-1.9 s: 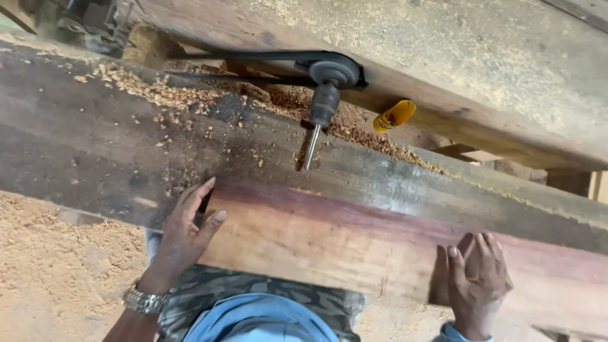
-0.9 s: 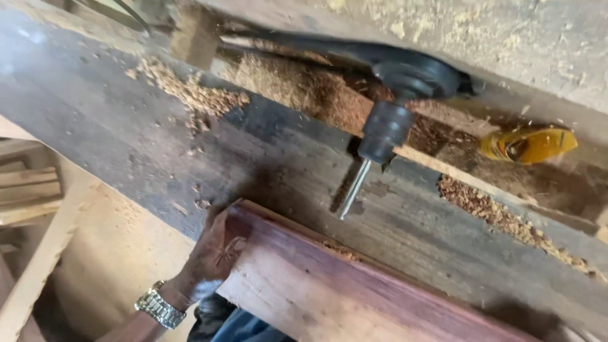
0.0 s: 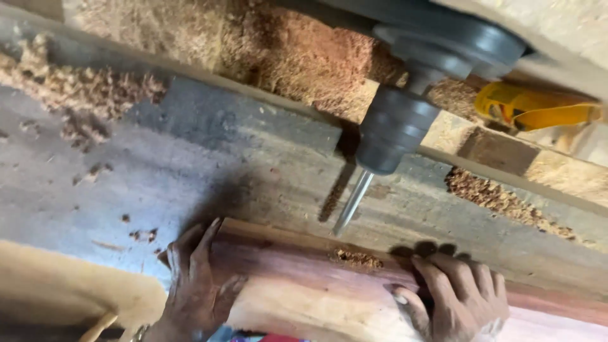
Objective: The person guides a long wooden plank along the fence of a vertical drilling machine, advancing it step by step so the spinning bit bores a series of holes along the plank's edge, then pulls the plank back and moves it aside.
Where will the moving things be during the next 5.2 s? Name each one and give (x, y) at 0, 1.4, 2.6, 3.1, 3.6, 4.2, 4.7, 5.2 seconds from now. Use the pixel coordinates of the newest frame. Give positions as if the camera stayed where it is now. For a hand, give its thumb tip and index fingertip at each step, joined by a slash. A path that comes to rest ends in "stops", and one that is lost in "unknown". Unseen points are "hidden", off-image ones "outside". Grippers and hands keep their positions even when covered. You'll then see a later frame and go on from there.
long reddish wooden plank: (380, 296) (378, 293) (369, 286) (369, 284) (371, 281) (376, 278) (406, 295) (411, 285)
left hand: (246, 275)/(213, 221) (237, 265)/(210, 209) (225, 260)/(204, 212) (227, 260)/(207, 213) (229, 258)/(207, 209) (232, 251)/(210, 204) (241, 254)/(215, 201) (241, 249)/(217, 198)
right hand: (396, 283)/(422, 253) (391, 268)/(420, 255) (385, 267)/(416, 257) (385, 266)/(414, 256) (386, 265)/(417, 253) (391, 262)/(422, 251) (370, 326)/(401, 308) (367, 303)/(381, 298)

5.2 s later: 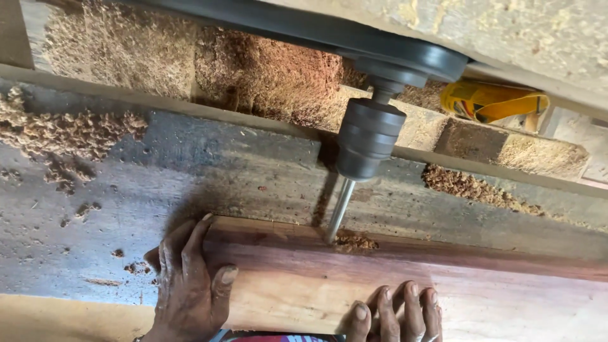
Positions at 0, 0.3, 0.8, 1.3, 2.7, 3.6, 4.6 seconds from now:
long reddish wooden plank: (399, 282) (397, 276) (402, 276) (404, 273) (412, 270) (419, 268) (427, 264)
left hand: (231, 266)/(203, 218) (230, 263)/(201, 216) (232, 260)/(204, 210) (233, 253)/(206, 204) (239, 240)/(211, 194) (246, 230)/(217, 186) (248, 218)/(220, 178)
right hand: (360, 304)/(373, 298) (359, 298)/(373, 292) (367, 291)/(370, 293) (362, 294)/(374, 290) (368, 291)/(390, 279) (375, 288)/(395, 279) (379, 283)/(401, 273)

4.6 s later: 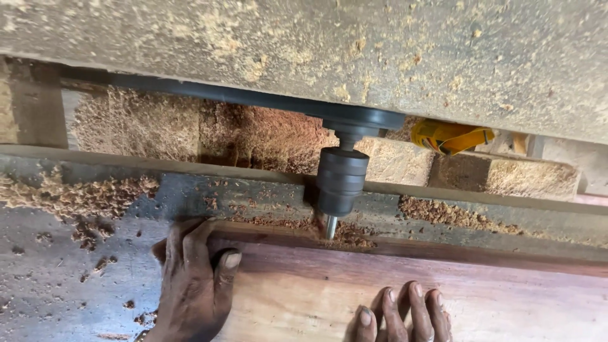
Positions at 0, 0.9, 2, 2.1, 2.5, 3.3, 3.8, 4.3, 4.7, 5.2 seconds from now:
long reddish wooden plank: (401, 285) (411, 284) (459, 338) outside outside (381, 335) (382, 327) (379, 316) (371, 316) (364, 318)
left hand: (236, 254)/(212, 221) (238, 247)/(214, 213) (229, 262)/(228, 226) (225, 269)/(223, 237) (219, 304)/(215, 279) (205, 319)/(201, 299) (212, 316)/(208, 299) (211, 308)/(206, 290) (208, 306)/(204, 288) (204, 302)/(204, 285)
right hand: (367, 309)/(382, 297) (373, 308)/(394, 291) (355, 273)/(394, 247) (352, 280)/(391, 254) (330, 318)/(367, 279) outside/(283, 299) (347, 333)/(342, 328) (332, 338)/(330, 328) stops

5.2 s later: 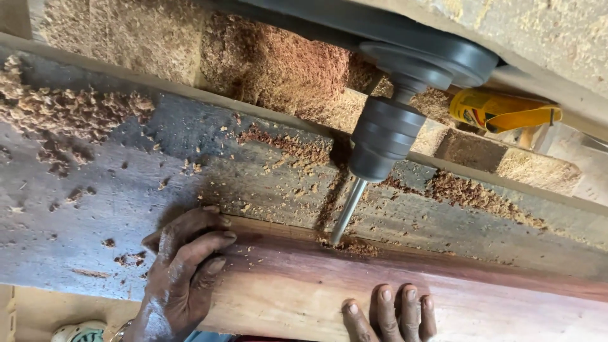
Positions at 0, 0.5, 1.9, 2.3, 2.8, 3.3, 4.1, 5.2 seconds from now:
long reddish wooden plank: (404, 296) (407, 296) (419, 287) (422, 284) (435, 277) (451, 272) (479, 291) (440, 297)
left hand: (224, 257)/(226, 237) (226, 254)/(227, 234) (236, 237)/(237, 216) (240, 227)/(242, 207) (248, 210)/(252, 188) (257, 191)/(263, 165) (268, 192)/(268, 160) (232, 253)/(232, 230)
right hand: (348, 308)/(354, 297) (365, 307)/(355, 296) (355, 297)/(365, 287) (358, 298)/(368, 283) (365, 293)/(376, 276) (372, 276)/(384, 265) (380, 269)/(392, 260) (343, 298)/(353, 289)

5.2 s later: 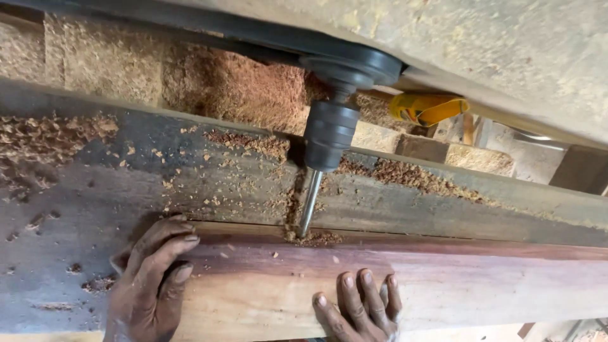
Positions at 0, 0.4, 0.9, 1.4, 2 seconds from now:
long reddish wooden plank: (399, 282) (395, 276) (396, 277) (416, 266) (441, 327)
left hand: (190, 265)/(189, 241) (187, 256)/(185, 234) (195, 229)/(198, 203) (203, 199)/(205, 171) (198, 217)/(193, 181)
right hand: (315, 301)/(320, 288) (316, 296)/(320, 284) (326, 278)/(331, 270) (333, 266)/(340, 254) (312, 315)/(347, 275)

